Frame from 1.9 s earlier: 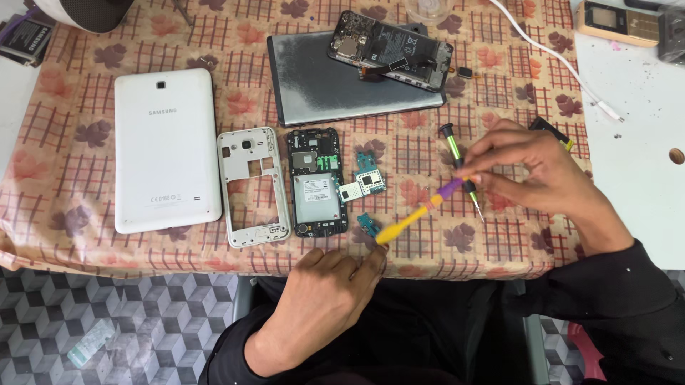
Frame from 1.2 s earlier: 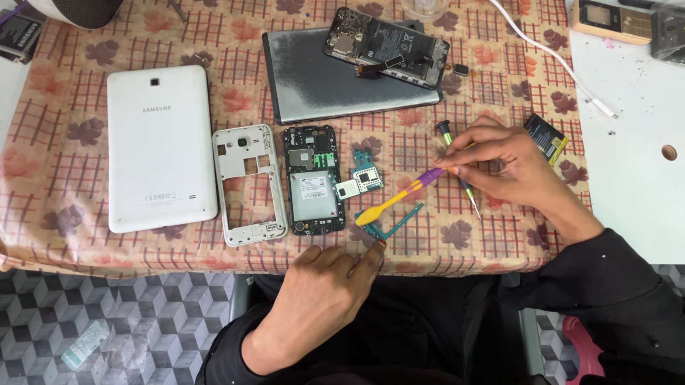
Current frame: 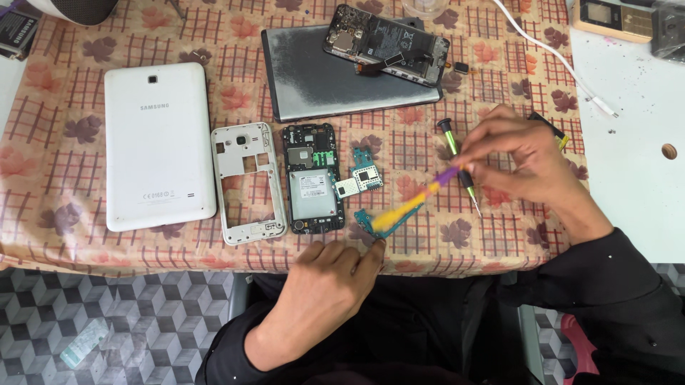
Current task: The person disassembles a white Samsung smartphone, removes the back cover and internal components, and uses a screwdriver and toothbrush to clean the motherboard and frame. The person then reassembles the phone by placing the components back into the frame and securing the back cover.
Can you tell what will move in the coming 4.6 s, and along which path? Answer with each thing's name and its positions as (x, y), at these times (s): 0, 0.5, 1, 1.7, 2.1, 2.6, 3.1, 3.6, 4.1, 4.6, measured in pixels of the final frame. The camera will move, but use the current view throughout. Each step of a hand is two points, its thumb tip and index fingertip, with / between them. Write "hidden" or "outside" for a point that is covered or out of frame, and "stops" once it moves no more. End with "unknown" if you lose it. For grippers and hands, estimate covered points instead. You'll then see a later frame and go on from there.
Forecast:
yellow and purple toothbrush: (447, 175) (458, 149) (457, 151) (465, 177) (470, 190) (465, 191) (462, 192) (466, 183) (465, 176) (487, 163)
narrow L-shaped teal circuit board: (382, 235) (384, 237) (394, 256) (388, 217) (390, 219) (390, 215) (391, 213) (391, 223) (390, 223) (415, 202)
left hand: (366, 264)/(373, 246) (358, 248)/(369, 221) (368, 253)/(375, 229) (376, 256)/(383, 230) (400, 264)/(381, 229) (405, 267)/(385, 233) (395, 282)/(392, 255) (395, 278)/(390, 261) (397, 279)/(390, 262) (413, 288)/(406, 255)
right hand: (465, 171)/(460, 162) (479, 149)/(473, 135) (478, 151)/(472, 135) (492, 172)/(483, 158) (492, 185)/(482, 173) (490, 188)/(483, 177) (488, 190)/(479, 181) (494, 179)/(484, 170) (493, 175)/(484, 165) (512, 165)/(508, 153)

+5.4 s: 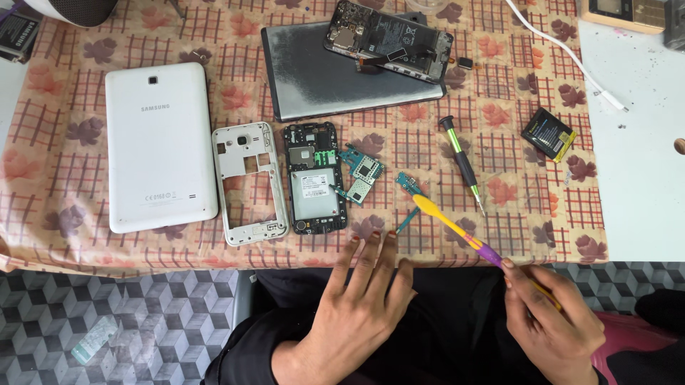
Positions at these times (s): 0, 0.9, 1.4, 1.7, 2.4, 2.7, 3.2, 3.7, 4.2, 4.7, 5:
yellow and purple toothbrush: (489, 255) (477, 268) (549, 193) (521, 175) stops
narrow L-shaped teal circuit board: (418, 206) (418, 206) (418, 206) (418, 206) (418, 206) (407, 156) (430, 199) (455, 244) (390, 246) stops
teal motherboard with silver shields: (362, 175) (362, 175) (362, 175) (362, 175) (362, 175) (371, 144) (373, 137) stops
black smartphone chassis: (315, 178) (315, 178) (315, 178) (317, 181) (345, 200) (346, 201) (348, 203) (351, 199) (362, 204) stops
left hand: (408, 293)/(398, 261) (408, 297)/(383, 285) (377, 274)/(358, 241) (328, 245)/(315, 220) (379, 254)/(362, 226) (378, 257)/(363, 228) (375, 260)/(360, 228) (377, 260)/(372, 210) (385, 264)/(383, 204) (383, 265)/(370, 197) (383, 267)/(373, 198)
right hand: (511, 272)/(513, 261) (500, 287)/(503, 274) (575, 234)/(572, 212) (537, 223)/(526, 187) (409, 249)/(403, 213) (395, 213)/(382, 176) (418, 270)/(421, 237) (518, 214)/(518, 200) (407, 199)/(385, 163) (392, 207)/(382, 163) (414, 207)/(389, 167)

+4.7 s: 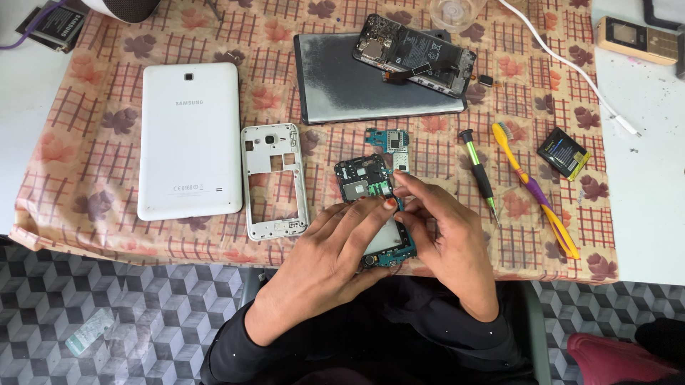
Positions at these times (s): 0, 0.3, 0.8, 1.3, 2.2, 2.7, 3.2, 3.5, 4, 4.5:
narrow L-shaped teal circuit board: (409, 249) (408, 248) (410, 252) (418, 275) stops
teal motherboard with silver shields: (391, 145) (391, 145) (391, 145) (392, 143) (401, 149) (403, 154) (407, 174) (396, 188) (383, 197) (386, 197)
black smartphone chassis: (376, 211) (376, 211) (379, 213) (385, 218) (385, 222) (386, 223) (393, 230) stops
left hand: (391, 272)/(384, 203) (391, 274)/(387, 204) (394, 275)/(399, 213) (384, 287)/(387, 257) (386, 290)/(389, 256) (386, 291)/(390, 257) (387, 299)/(392, 261) (388, 298)/(392, 260) (383, 302)/(380, 252) (380, 246)/(371, 193)
right hand: (403, 216)/(398, 171) (425, 217)/(404, 176) (426, 237)/(417, 192) (409, 197)/(393, 158) (397, 184)/(405, 155) (402, 178)/(415, 167) (414, 187)/(439, 143) (411, 191)/(412, 183) (415, 219)/(395, 199) (399, 223)/(395, 196)

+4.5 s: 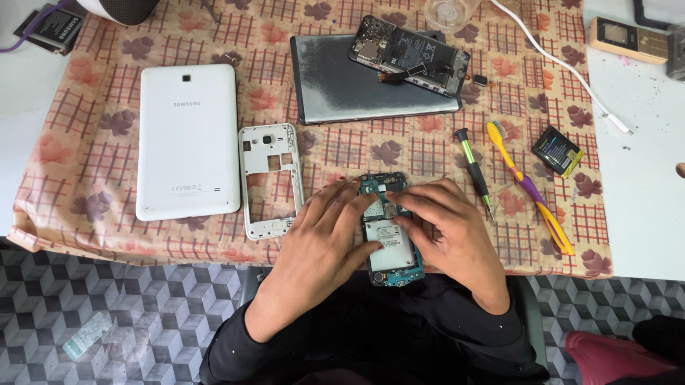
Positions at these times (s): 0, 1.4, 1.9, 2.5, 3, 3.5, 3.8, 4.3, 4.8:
teal motherboard with silver shields: (383, 197) (402, 212) (397, 220) (416, 230) (377, 203) stops
left hand: (377, 245)/(368, 193) (382, 252)/(392, 201) (359, 242)/(372, 195) (380, 250)/(388, 211) (351, 221)/(339, 177) (382, 259)/(346, 173) (384, 258)/(344, 172) (384, 257)/(348, 176) (386, 251)/(346, 172)
right hand: (396, 222)/(392, 195) (387, 248)/(407, 210) (430, 223)/(421, 204) (424, 259)/(465, 158) (381, 230)/(355, 148) (371, 225)/(348, 140) (369, 226)/(352, 135) (372, 227)/(358, 140) (368, 226)/(345, 144)

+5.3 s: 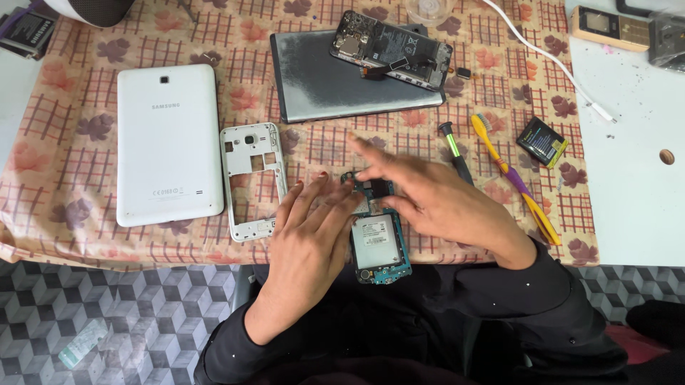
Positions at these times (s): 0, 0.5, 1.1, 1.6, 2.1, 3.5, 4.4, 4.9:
narrow L-shaped teal circuit board: (406, 267) (406, 267) (406, 267) (401, 261) (400, 257) (401, 256) (401, 249) (402, 260)
left hand: (347, 221)/(355, 193) (398, 305)/(388, 220) (389, 290)/(386, 254) (387, 296)/(374, 265) (391, 297)/(380, 246) (390, 297)/(380, 253) (386, 284)/(378, 242) (339, 260)/(317, 204)
right hand: (385, 200)/(357, 139) (389, 207)/(362, 138) (408, 226)/(388, 178) (407, 287)/(397, 274) (408, 285)/(392, 270) (406, 283)/(387, 268) (386, 274)/(384, 262) (450, 258)/(450, 250)

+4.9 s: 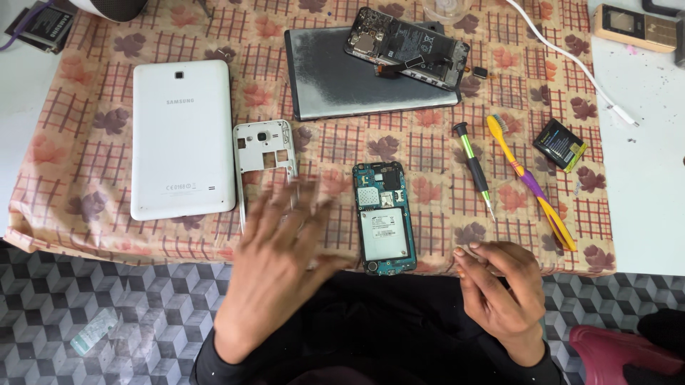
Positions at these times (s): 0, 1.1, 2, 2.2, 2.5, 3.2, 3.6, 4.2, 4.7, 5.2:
black smartphone chassis: (384, 218) (384, 218) (379, 217) (383, 218) (386, 220) (392, 224) (390, 224) (390, 224) (394, 225) (393, 238)
white phone midframe: (267, 178) (411, 293) (441, 270) (450, 237) (397, 216) (394, 220) (391, 219) (391, 218) (393, 219) (387, 235)
left hand: (347, 258)/(326, 202) (402, 346)/(430, 357) (375, 282)/(362, 267) (360, 278)/(362, 263) (373, 279)/(379, 266) (384, 263)/(367, 193) (381, 260)/(367, 194) (382, 263)/(367, 195) (381, 264)/(374, 196) (400, 256)/(415, 251)
right hand: (459, 260)/(459, 252) (417, 353)/(446, 339) (485, 284)/(508, 278) (490, 268)/(504, 264) (444, 239)/(444, 237) (443, 254)/(422, 228) (414, 274)/(421, 234) (409, 266)/(410, 248) (421, 252)/(419, 243) (449, 257)/(441, 248)

